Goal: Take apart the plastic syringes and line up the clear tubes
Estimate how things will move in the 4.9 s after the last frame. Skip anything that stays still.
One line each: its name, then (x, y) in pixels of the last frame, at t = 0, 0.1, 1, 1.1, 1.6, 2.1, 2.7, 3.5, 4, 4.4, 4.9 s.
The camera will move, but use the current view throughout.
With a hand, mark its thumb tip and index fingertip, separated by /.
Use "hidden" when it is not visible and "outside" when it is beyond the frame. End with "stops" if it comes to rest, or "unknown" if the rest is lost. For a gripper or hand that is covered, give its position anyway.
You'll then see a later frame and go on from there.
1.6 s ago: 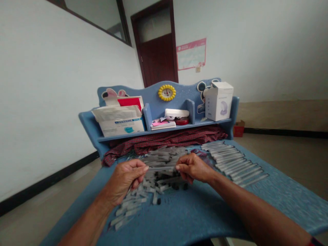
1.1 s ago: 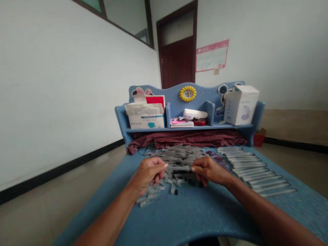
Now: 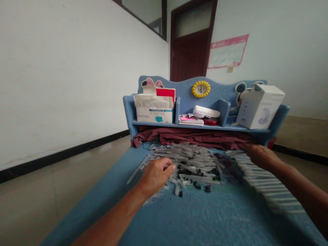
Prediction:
left hand: (176, 167)/(174, 172) (175, 167)/(174, 172) (171, 166)/(171, 170) (171, 166)/(171, 170) (171, 164)/(172, 166) (168, 158)/(173, 154) (179, 170)/(182, 167) (164, 157)/(165, 157) (164, 154)/(166, 154) (174, 150)/(175, 153) (175, 155)/(177, 157)

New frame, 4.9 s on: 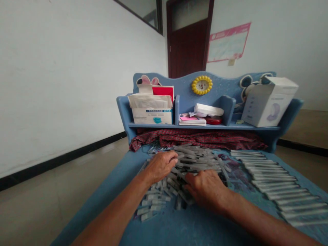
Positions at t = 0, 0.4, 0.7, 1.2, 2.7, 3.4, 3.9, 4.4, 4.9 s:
left hand: (176, 161)/(179, 162) (174, 162)/(177, 164) (173, 162)/(174, 164) (169, 157)/(170, 159) (169, 154)/(172, 155) (174, 156)/(176, 154) (174, 157)/(178, 155) (175, 159)/(179, 158) (180, 165)/(182, 165)
right hand: (188, 185)/(190, 184) (187, 190)/(190, 190) (187, 183)/(193, 188) (184, 167)/(186, 168) (210, 150)/(211, 155) (217, 148)/(219, 154) (220, 146)/(221, 152) (220, 148)/(221, 153) (214, 151)/(217, 158)

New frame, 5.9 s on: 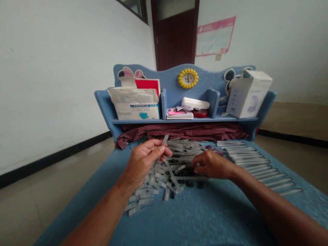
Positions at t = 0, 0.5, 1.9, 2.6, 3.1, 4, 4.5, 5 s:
translucent grey pen-like tube: (163, 145) (174, 158) (179, 173) (181, 176) (182, 177) (182, 177) (184, 168) (181, 162)
small black end plug: hidden (192, 161) (187, 168) (190, 173) hidden hidden hidden hidden
left hand: (167, 148)/(169, 147) (174, 163)/(176, 165) (180, 178)/(181, 181) (179, 183)/(182, 184) (180, 183)/(182, 184) (179, 185)/(181, 184) (178, 170)/(180, 171) (175, 164)/(175, 165)
right hand: (197, 170)/(194, 171) (193, 167)/(193, 166) (187, 173)/(189, 172) (188, 178)/(192, 176) (188, 177)/(196, 179) (188, 179)/(198, 181) (187, 168)/(196, 176) (187, 165)/(193, 175)

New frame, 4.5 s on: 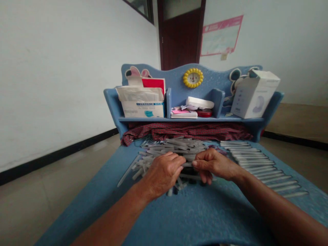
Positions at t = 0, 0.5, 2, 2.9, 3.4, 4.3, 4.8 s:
translucent grey pen-like tube: (188, 165) (184, 160) (164, 157) (164, 152) (170, 153) (172, 152) (178, 177)
short translucent cap: hidden hidden (191, 169) (187, 165) (189, 161) (188, 160) (180, 195)
left hand: (182, 167)/(184, 168) (178, 160)/(179, 161) (171, 144)/(167, 147) (165, 143)/(164, 144) (168, 145)/(166, 145) (168, 144)/(168, 146) (183, 155)/(175, 163)
right hand: (191, 165)/(199, 173) (190, 162)/(196, 172) (189, 177)/(192, 171) (183, 169)/(188, 166) (185, 164)/(190, 165) (185, 165)/(189, 163) (185, 171)/(176, 164)

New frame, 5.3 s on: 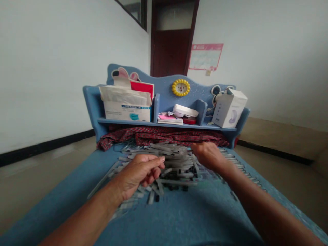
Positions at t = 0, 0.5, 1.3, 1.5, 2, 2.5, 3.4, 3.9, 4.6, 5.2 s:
translucent grey pen-like tube: (195, 160) (211, 150) (215, 149) stops
translucent grey tube barrel: hidden hidden hidden hidden hidden hidden hidden (169, 163) (212, 220) (155, 159)
thin dark refill rod: hidden hidden hidden hidden hidden hidden hidden (182, 152) (188, 150) (174, 155)
left hand: (166, 157)/(164, 169) (162, 161)/(156, 168) (148, 158)/(145, 164) (148, 157)/(145, 164) (163, 172)/(167, 170) (152, 158)/(154, 156) (155, 163)/(158, 163) (167, 170)/(166, 172) (208, 236)/(210, 231) (151, 164)/(151, 166)
right hand: (198, 152)/(195, 152) (221, 149)/(216, 149) (179, 167)/(179, 167) (180, 165)/(181, 167) (174, 171)/(175, 173) (179, 172)/(178, 175) (187, 176)/(186, 180) (185, 162)/(185, 166) (190, 155)/(184, 159) (187, 160)/(187, 163)

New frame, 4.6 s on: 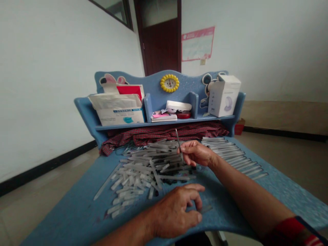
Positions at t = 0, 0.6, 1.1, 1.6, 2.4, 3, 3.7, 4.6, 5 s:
translucent grey tube barrel: (204, 209) (148, 158) (154, 162) (154, 165) (155, 168) (156, 171) (157, 173) (158, 180) (157, 181)
thin dark refill rod: (179, 145) (168, 152) (168, 158) (167, 159) hidden hidden hidden hidden hidden
small black end plug: hidden hidden hidden hidden hidden hidden (166, 169) (165, 177) (163, 176)
left hand: (200, 224)/(202, 218) (144, 164)/(145, 165) (149, 168)/(151, 169) (150, 172)/(151, 173) (153, 175)/(152, 172) (152, 179)/(161, 166) (154, 180)/(162, 168) (156, 189)/(167, 177) (155, 188)/(164, 177)
right hand: (181, 150)/(177, 154) (181, 154)/(181, 158) (184, 158)/(180, 160) (182, 160)/(179, 162) (172, 163)/(166, 152) (178, 182)/(179, 184) (172, 175)/(171, 177) (170, 178)/(169, 182) (166, 181)/(166, 180)

